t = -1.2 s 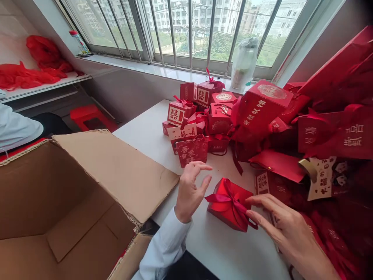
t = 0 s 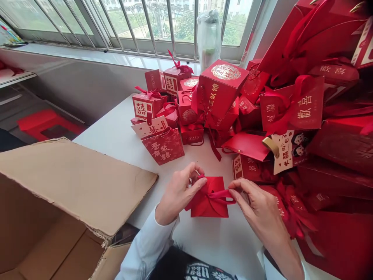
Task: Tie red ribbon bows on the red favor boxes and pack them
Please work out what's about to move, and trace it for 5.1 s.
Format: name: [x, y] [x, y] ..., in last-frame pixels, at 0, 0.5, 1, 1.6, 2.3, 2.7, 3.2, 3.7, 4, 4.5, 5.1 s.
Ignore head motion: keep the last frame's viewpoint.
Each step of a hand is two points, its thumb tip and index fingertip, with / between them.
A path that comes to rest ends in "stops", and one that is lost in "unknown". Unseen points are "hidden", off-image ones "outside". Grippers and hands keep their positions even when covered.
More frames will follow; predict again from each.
plain red favor box with ribbon bow: [209, 198] [210, 198] [209, 198] [209, 197] [215, 194] [217, 190] [212, 184] [211, 183] [211, 183] [211, 186] [211, 187]
left hand: [206, 180]/[204, 180] [201, 186]/[207, 185] [201, 184]/[206, 184] [198, 180]/[208, 180] [200, 187]/[205, 188] [203, 187]/[210, 190] [211, 193]/[206, 193] [211, 186]/[203, 189] [206, 176]/[202, 187] [206, 172]/[202, 185] [208, 181]/[202, 185]
right hand: [234, 190]/[231, 194] [234, 209]/[230, 202] [225, 228]/[220, 213] [230, 204]/[233, 197] [239, 189]/[239, 181] [213, 208]/[202, 202] [217, 205]/[221, 195] [215, 192]/[215, 190] [217, 193]/[216, 195] [223, 199]/[217, 201] [225, 206]/[218, 210]

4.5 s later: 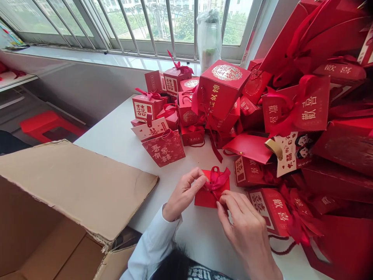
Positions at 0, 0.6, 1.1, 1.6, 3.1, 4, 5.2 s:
plain red favor box with ribbon bow: [212, 189] [212, 190] [211, 193] [206, 203] [205, 210] [208, 211] [208, 212]
left hand: [207, 176]/[203, 188] [209, 185]/[203, 188] [198, 189]/[203, 188] [195, 182]/[198, 178] [191, 186]/[192, 189] [194, 187]/[199, 192] [192, 201]/[192, 186]
right hand: [225, 203]/[218, 205] [226, 210]/[220, 214] [221, 184]/[218, 176] [227, 199]/[226, 189] [219, 194]/[221, 200] [230, 211]/[223, 212] [251, 228]/[246, 217]

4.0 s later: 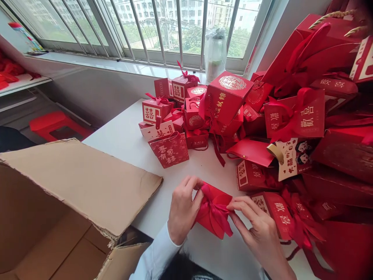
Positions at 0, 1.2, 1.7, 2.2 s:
left hand: [199, 187]/[204, 191] [198, 200]/[197, 186] [211, 216]/[220, 211] [217, 216]/[220, 212]
right hand: [234, 212]/[227, 212] [254, 229]/[250, 217] [236, 236]/[231, 232] [221, 268]/[214, 272]

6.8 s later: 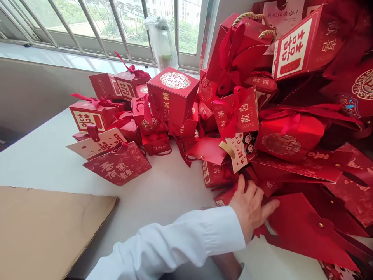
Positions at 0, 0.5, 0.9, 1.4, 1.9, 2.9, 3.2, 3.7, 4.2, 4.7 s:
red favor box with gold characters, ribbon and cord handles: [242, 204] [242, 213] [200, 217] [184, 196] [181, 197] [182, 199] [183, 200] [183, 199] [184, 202] [187, 201]
left hand: [263, 214]/[281, 203] [260, 213]/[264, 204] [193, 229]/[208, 184] [162, 205]/[160, 189] [168, 198]/[164, 208] [165, 199]/[164, 198] [163, 194]/[165, 190] [169, 199]/[176, 193] [173, 184]/[182, 194] [179, 196]/[186, 199]

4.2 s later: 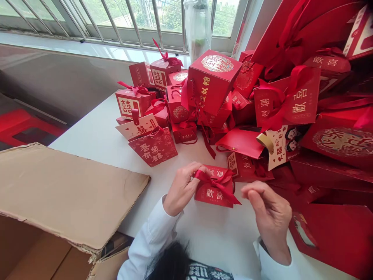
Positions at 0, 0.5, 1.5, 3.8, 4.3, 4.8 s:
red favor box with gold characters, ribbon and cord handles: [214, 187] [217, 186] [214, 188] [213, 190] [213, 191] [221, 202]
left hand: [205, 169]/[212, 180] [208, 181]/[215, 184] [206, 193]/[213, 189] [168, 154]/[168, 151] [205, 170]/[202, 170] [206, 195]/[194, 203]
right hand: [245, 189]/[240, 193] [238, 172]/[232, 170] [235, 179]/[231, 181] [230, 198]/[231, 200] [225, 196]/[224, 183] [242, 194]/[237, 183]

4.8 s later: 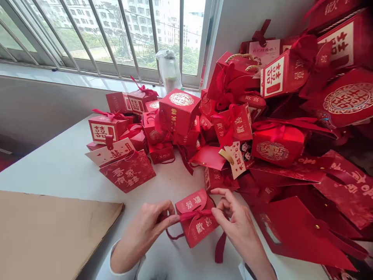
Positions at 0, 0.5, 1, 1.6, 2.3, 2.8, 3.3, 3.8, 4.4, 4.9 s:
red favor box with gold characters, ribbon and cord handles: [198, 217] [197, 219] [199, 221] [206, 229] [207, 231] [207, 231] [210, 231] [210, 234] stops
left hand: [183, 213]/[173, 224] [184, 224]/[171, 242] [187, 228]/[172, 240] [194, 257]/[175, 255] [189, 248]/[177, 246] [187, 240]/[181, 240] [205, 253]/[204, 253] [222, 242]/[222, 243] [218, 243]/[218, 250] [219, 239]/[216, 213]
right hand: [215, 206]/[212, 196] [211, 212]/[208, 201] [211, 215]/[210, 206] [219, 214]/[217, 206] [224, 219]/[221, 209] [225, 224]/[222, 209] [224, 221]/[220, 213] [225, 221]/[222, 208] [233, 224]/[230, 208] [225, 210]/[223, 212]

